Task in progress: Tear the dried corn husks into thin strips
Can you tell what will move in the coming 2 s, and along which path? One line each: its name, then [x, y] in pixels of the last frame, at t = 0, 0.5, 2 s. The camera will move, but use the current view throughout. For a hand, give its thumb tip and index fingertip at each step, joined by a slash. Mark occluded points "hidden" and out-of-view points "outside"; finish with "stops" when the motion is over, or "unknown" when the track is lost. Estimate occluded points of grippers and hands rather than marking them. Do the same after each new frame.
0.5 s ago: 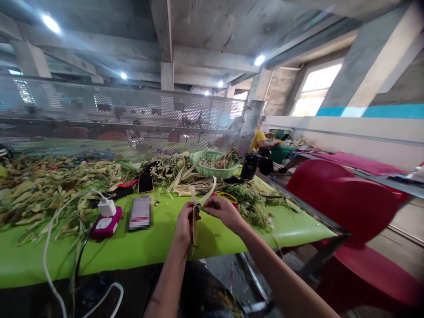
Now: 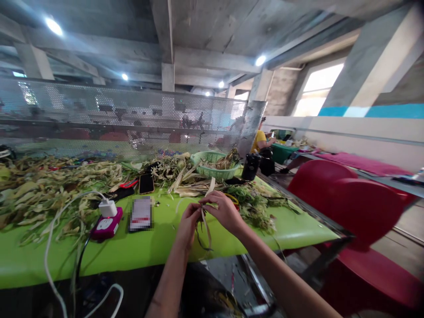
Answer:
pale dried corn husk: [202, 208] [192, 212] [185, 206]
left hand: [203, 207]/[202, 208] [201, 208]/[197, 207] [190, 201]/[192, 207]
right hand: [204, 206]/[199, 202] [202, 207]/[195, 204] [208, 216]/[203, 210]

